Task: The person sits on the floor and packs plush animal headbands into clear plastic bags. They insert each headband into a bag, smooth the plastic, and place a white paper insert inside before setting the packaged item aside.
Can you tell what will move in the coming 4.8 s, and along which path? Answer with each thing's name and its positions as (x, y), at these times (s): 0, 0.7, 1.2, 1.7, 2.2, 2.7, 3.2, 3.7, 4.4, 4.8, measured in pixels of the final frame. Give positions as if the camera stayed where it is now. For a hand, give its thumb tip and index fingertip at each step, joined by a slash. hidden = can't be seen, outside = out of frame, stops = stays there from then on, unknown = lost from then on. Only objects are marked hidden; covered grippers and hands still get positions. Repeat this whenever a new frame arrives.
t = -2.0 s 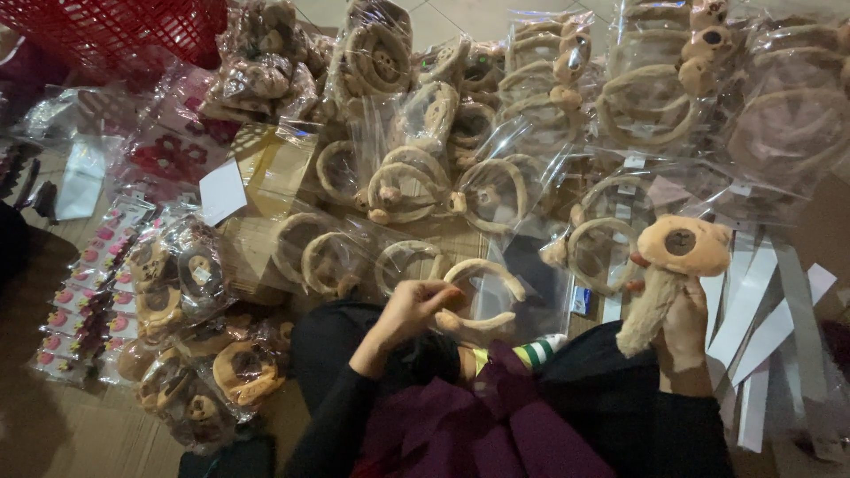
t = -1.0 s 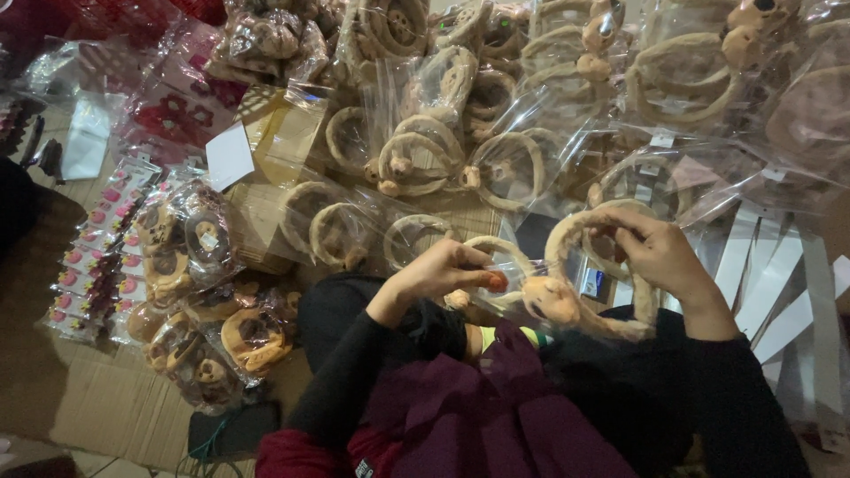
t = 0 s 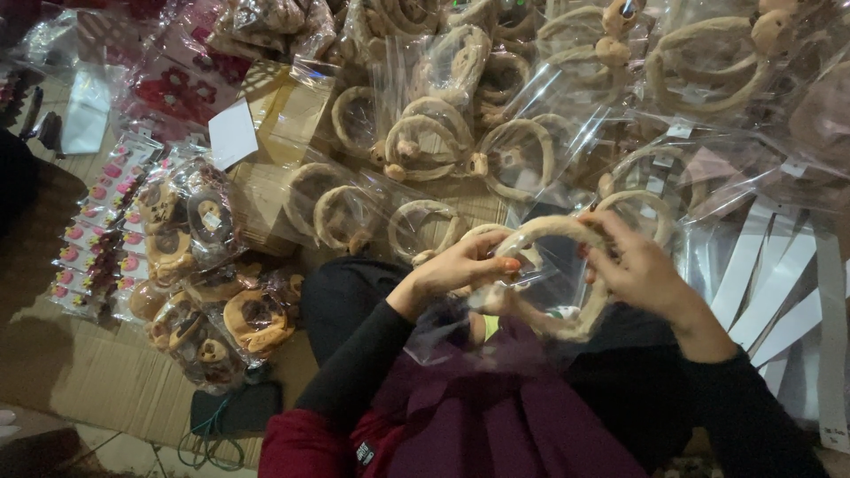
tan plush bear headband: (547, 276) (537, 300) (540, 288) (522, 311) (520, 295) (522, 297) (527, 296) (525, 289) (500, 308) (522, 276)
clear plastic bag: (494, 303) (489, 316) (501, 307) (488, 327) (496, 308) (496, 306) (503, 305) (509, 300) (511, 314) (541, 283)
left hand: (522, 265)/(532, 245) (502, 281)/(519, 229) (480, 304)/(490, 272) (484, 308)/(505, 263) (463, 300)/(492, 259) (470, 313)/(478, 265) (464, 308)/(500, 265) (463, 309)/(486, 265) (486, 331)/(506, 293) (436, 225)/(442, 166)
right hand: (589, 252)/(573, 221) (578, 270)/(575, 248) (585, 273)/(572, 264) (566, 295)/(547, 267) (568, 293)/(552, 264) (575, 302)/(557, 270) (580, 302)/(557, 277) (585, 297)/(566, 270) (551, 319)/(540, 306) (578, 297)/(558, 282)

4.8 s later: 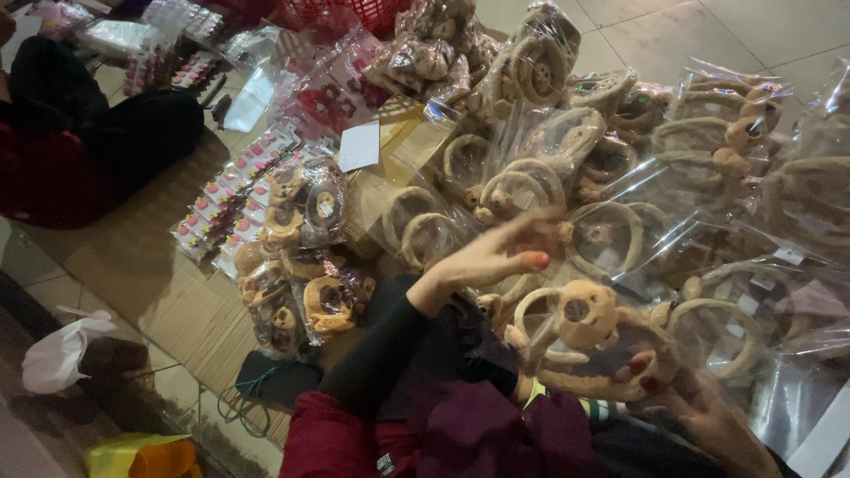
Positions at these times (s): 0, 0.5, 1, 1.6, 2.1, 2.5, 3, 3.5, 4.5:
tan plush bear headband: (595, 345) (586, 328) (577, 328) (560, 334) (534, 314) (567, 345) (571, 355) (578, 383) (555, 384)
clear plastic bag: (614, 358) (614, 350) (607, 362) (591, 362) (564, 321) (579, 349) (580, 359) (584, 384) (555, 382)
left hand: (547, 263)/(562, 216) (568, 304)/(569, 283) (572, 311)/(585, 296) (558, 310)/(571, 307) (497, 289)/(513, 286) (534, 321)/(552, 321) (543, 329)/(544, 334) (568, 334)/(573, 308) (537, 318)/(547, 319)
right hand: (652, 384)/(632, 363) (636, 372)/(616, 371) (604, 369)/(586, 372) (601, 376)/(586, 369) (719, 388)/(705, 358) (633, 365)/(631, 348) (651, 374)/(639, 353) (645, 389)/(630, 370) (625, 366)/(613, 351)

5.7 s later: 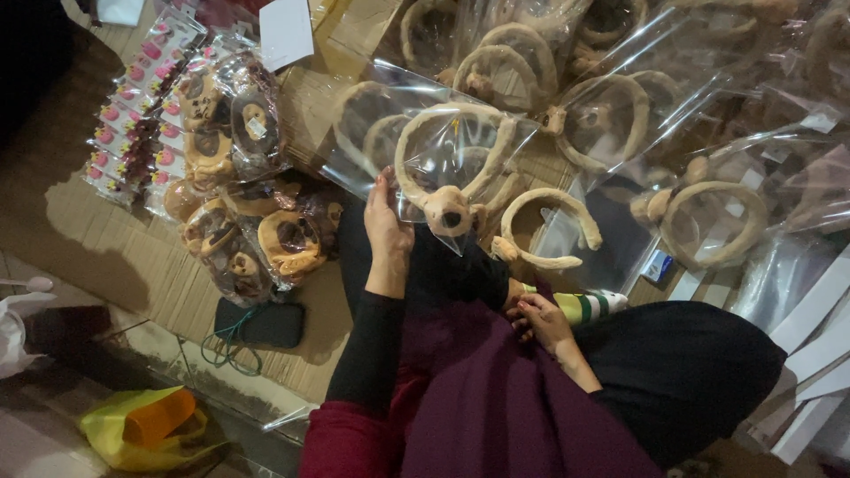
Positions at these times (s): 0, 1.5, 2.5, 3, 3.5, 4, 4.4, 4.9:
tan plush bear headband: (454, 162) (422, 1) outside outside outside (359, 77) (420, 185) (454, 273)
clear plastic bag: (432, 153) outside outside outside outside (354, 77) (398, 170) (437, 244)
bagged tan plush headband: (475, 186) (475, 186) (475, 186) (475, 186) (475, 186) (475, 186) (475, 186) (481, 208)
left hand: (379, 176)/(388, 170) (363, 16)/(371, 12) outside outside (335, 6)/outside (270, 144)/(274, 126) (343, 205)/(361, 202) (409, 234)/(420, 234)
right hand: (518, 303)/(515, 298) (527, 302)/(522, 299) (531, 307)/(523, 304) (529, 309)/(523, 308) (513, 307)/(509, 298) (525, 253)/(526, 239) (479, 197)/(486, 173) (482, 172)/(486, 169)

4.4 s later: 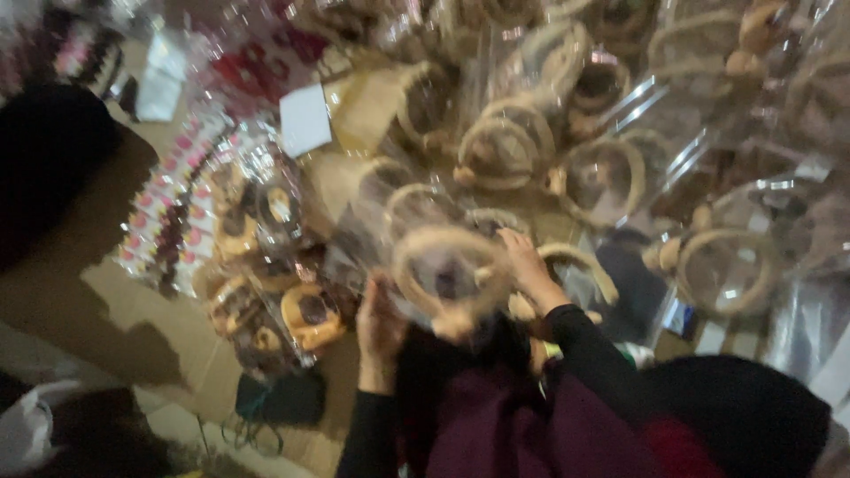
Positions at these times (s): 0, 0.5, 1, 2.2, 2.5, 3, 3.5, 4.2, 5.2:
tan plush bear headband: (452, 276) (504, 356) (509, 359) (504, 354) (481, 278) (488, 235) stops
clear plastic bag: (432, 266) (487, 330) (493, 338) (490, 337) (469, 271) (482, 229) stops
tan plush bear headband: (571, 283) (571, 283) (571, 283) (571, 283) (571, 283) (571, 283) (540, 289) (590, 334) (698, 361)
bagged tan plush headband: (491, 236) (497, 267) (517, 173) (455, 124) stops
left hand: (367, 279)/(384, 274) (431, 301)/(443, 300) (437, 306)/(446, 304) (426, 301)/(439, 295) (403, 273)/(416, 268) (457, 268)/(426, 250) (496, 278)/(498, 265) (544, 283)/(545, 271) (552, 285)/(550, 262)
right hand: (496, 257)/(500, 233) (496, 233)/(500, 229) (569, 160)/(562, 159) (495, 111)/(493, 70) (610, 291)/(611, 272) (647, 351)/(642, 336) (624, 341)/(621, 327) (622, 342)/(632, 326) (712, 370)/(713, 348)

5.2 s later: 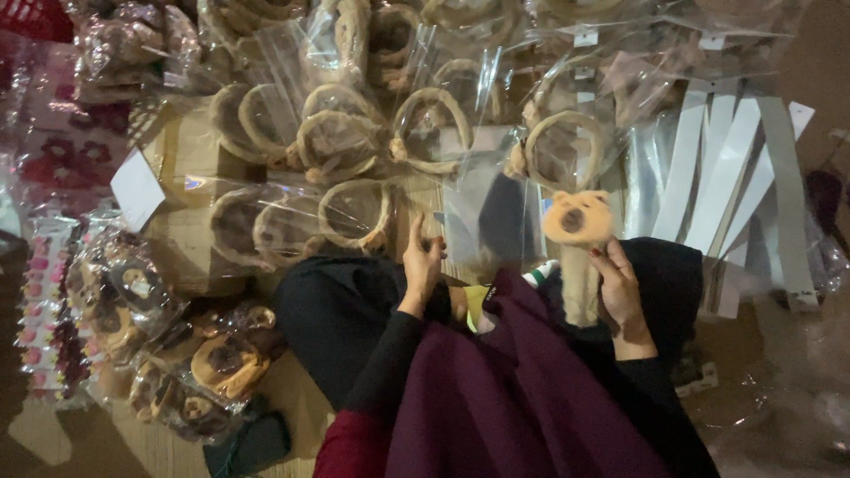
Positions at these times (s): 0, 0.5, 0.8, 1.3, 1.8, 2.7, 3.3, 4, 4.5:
tan plush bear headband: (579, 252) (590, 254) (587, 249) (563, 250) (575, 240) (550, 257) (488, 244) (449, 291) (469, 272)
clear plastic bag: (491, 212) (491, 212) (487, 218) (491, 226) (476, 228) (461, 279) (455, 294) (443, 299) (456, 293)
left hand: (437, 239)/(427, 219) (435, 278)/(438, 263) (434, 270)/(440, 231) (455, 278)/(457, 265) (415, 253)/(426, 253) (438, 293)/(447, 288) (468, 277)/(465, 256) (450, 234)/(448, 202) (411, 293)/(427, 234)
right hand: (596, 253)/(593, 232) (584, 253)/(573, 248) (587, 250)/(576, 237) (577, 256)/(576, 234) (587, 241)/(602, 215) (591, 212)/(570, 188) (553, 203)/(525, 179) (498, 255)/(481, 220) (534, 234)/(536, 210)

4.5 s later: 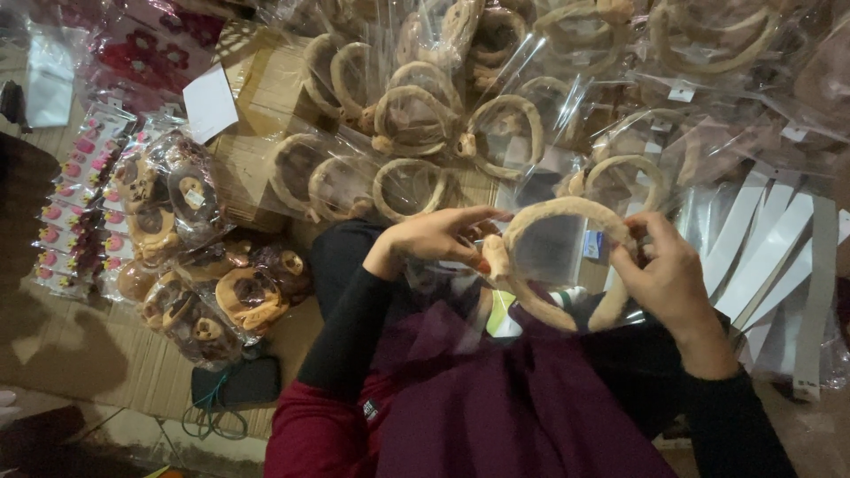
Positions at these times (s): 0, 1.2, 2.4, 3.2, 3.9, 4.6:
tan plush bear headband: (560, 263) (518, 293) (519, 270) (532, 260) (515, 273) (472, 259)
clear plastic bag: (511, 285) (505, 306) (537, 286) (560, 279) (554, 294) (507, 258)
left hand: (485, 270)/(513, 219) (505, 285)/(543, 233) (503, 252)/(510, 215) (500, 272)/(507, 241) (521, 264)/(517, 222) (450, 231)/(448, 228)
right hand: (618, 248)/(626, 226) (572, 311)/(551, 278) (549, 297)/(545, 306) (557, 298)/(550, 293) (554, 306)/(542, 314) (633, 273)/(632, 250)

